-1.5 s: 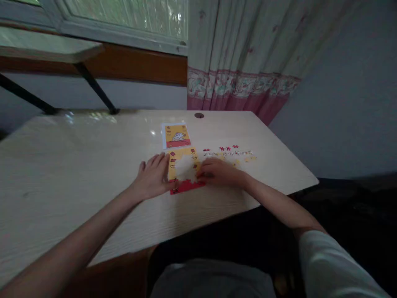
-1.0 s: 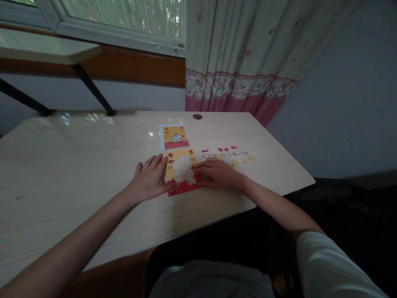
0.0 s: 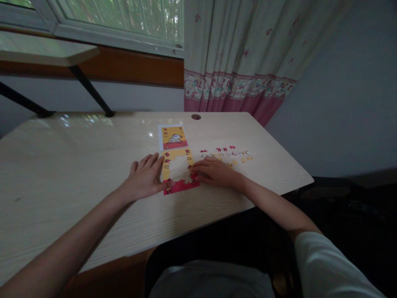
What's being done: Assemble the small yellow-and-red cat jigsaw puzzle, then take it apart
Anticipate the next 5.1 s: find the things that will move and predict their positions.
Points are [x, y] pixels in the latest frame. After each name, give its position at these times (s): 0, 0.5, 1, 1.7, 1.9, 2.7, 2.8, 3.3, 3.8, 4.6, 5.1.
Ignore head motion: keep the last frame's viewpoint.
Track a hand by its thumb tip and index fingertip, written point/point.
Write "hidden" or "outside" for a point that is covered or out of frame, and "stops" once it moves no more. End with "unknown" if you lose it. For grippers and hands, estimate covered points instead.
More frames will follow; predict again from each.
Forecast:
red jigsaw piece: [233, 147] [233, 147] [233, 147] [214, 151] [194, 165] [187, 168] [188, 169] [195, 167] [188, 180] [190, 172] [190, 170]
left hand: [170, 182]/[163, 157] [171, 181]/[163, 157] [173, 179]/[164, 156] [177, 172]/[177, 159] [185, 175]/[187, 172] [183, 171]/[183, 175] [183, 171]/[183, 174] [184, 171]/[185, 164] [177, 166]/[178, 166] [190, 176]/[188, 176] [188, 171]/[189, 173]
right hand: [197, 177]/[192, 170] [231, 145]/[229, 144] [234, 149]/[233, 149] [214, 153]/[216, 151] [195, 169]/[196, 167] [194, 170]/[194, 169] [195, 169]/[196, 169] [198, 166]/[198, 167] [191, 191]/[189, 185] [193, 172]/[192, 171] [194, 171]/[195, 170]

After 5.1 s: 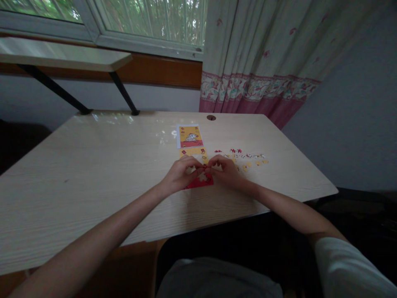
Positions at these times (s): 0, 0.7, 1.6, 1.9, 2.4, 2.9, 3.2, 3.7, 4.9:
red jigsaw piece: [205, 167] [205, 167] [203, 175] [204, 178] stops
left hand: [202, 169]/[202, 171] [201, 170]/[200, 173] [199, 177]/[200, 172] [201, 182]/[198, 178] [198, 184]/[200, 182] [197, 185]/[200, 182] [197, 185]/[201, 182] [197, 184]/[200, 184] [182, 167]/[184, 158]
right hand: [207, 169]/[208, 169] [209, 170]/[208, 170] [217, 160]/[218, 161] [212, 176]/[211, 175] [211, 180]/[208, 180] [211, 183]/[207, 180] [211, 183]/[207, 182] [210, 182]/[208, 182] [220, 153]/[219, 151]

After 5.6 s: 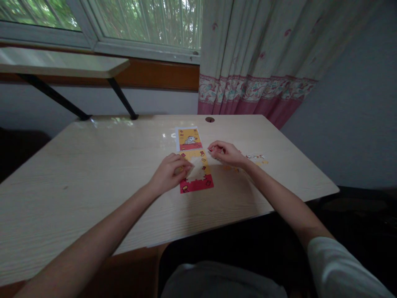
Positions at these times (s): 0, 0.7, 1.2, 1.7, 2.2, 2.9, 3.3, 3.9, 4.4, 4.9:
red jigsaw piece with dark line: [210, 151] [196, 163] [198, 163] [209, 152] [206, 164] [204, 173] [197, 176] stops
left hand: [189, 168]/[192, 167] [191, 165]/[191, 169] [192, 166]/[192, 169] [179, 166]/[181, 158] [179, 167]/[180, 160] [179, 168]/[180, 161] [179, 168]/[180, 160] [179, 167]/[179, 160] [180, 167]/[180, 161] [182, 172]/[186, 167]
right hand: [212, 154]/[209, 151] [201, 164]/[201, 162] [203, 163]/[204, 162] [215, 154]/[214, 153] [211, 165]/[211, 164] [209, 177]/[209, 177] [197, 179]/[199, 179] [198, 180]/[198, 181] [203, 175]/[204, 175] [202, 178]/[203, 178]

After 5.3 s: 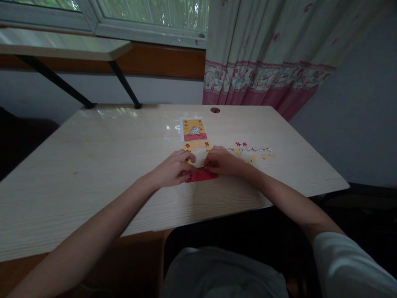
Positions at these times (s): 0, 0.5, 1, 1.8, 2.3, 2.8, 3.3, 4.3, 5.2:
red jigsaw piece with white tip: [244, 144] [244, 144] [244, 144] [244, 144] [245, 142] [237, 136] [204, 155] [207, 162] [208, 167]
left hand: [190, 174]/[197, 175] [192, 174]/[198, 174] [185, 162]/[190, 159] [180, 157]/[181, 151] [179, 157]/[181, 151] [182, 155]/[183, 151] [200, 157]/[200, 159] [189, 162]/[193, 159] [191, 173]/[198, 171]
right hand: [207, 169]/[207, 168] [207, 170]/[205, 172] [226, 146]/[225, 147] [245, 145]/[243, 144] [246, 144]/[243, 143] [239, 139]/[238, 136] [204, 155]/[205, 153] [209, 165]/[210, 161] [211, 171]/[210, 166]

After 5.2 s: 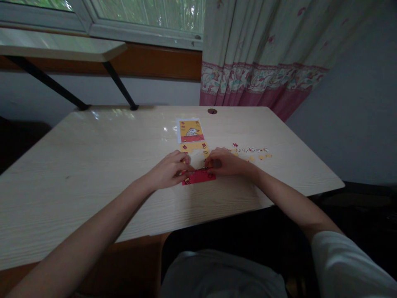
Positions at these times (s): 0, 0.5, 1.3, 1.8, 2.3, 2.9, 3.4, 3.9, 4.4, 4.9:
left hand: [188, 174]/[195, 173] [188, 174]/[195, 173] [189, 175]/[195, 173] [192, 176]/[198, 174] [191, 177]/[199, 174] [204, 171]/[204, 166] [200, 169]/[201, 168] stops

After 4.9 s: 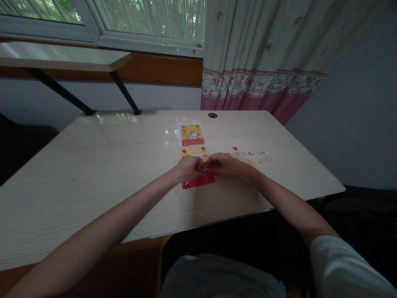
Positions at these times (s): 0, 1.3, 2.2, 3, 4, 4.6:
red jigsaw piece with white tip: [205, 167] [197, 166] [192, 174] stops
left hand: [202, 174]/[202, 172] [189, 169]/[188, 153] [184, 180]/[184, 152] stops
right hand: [210, 171]/[210, 170] [200, 168]/[201, 163] [196, 176]/[194, 173] [196, 180]/[193, 178] [212, 170]/[207, 155] [236, 149]/[236, 148]

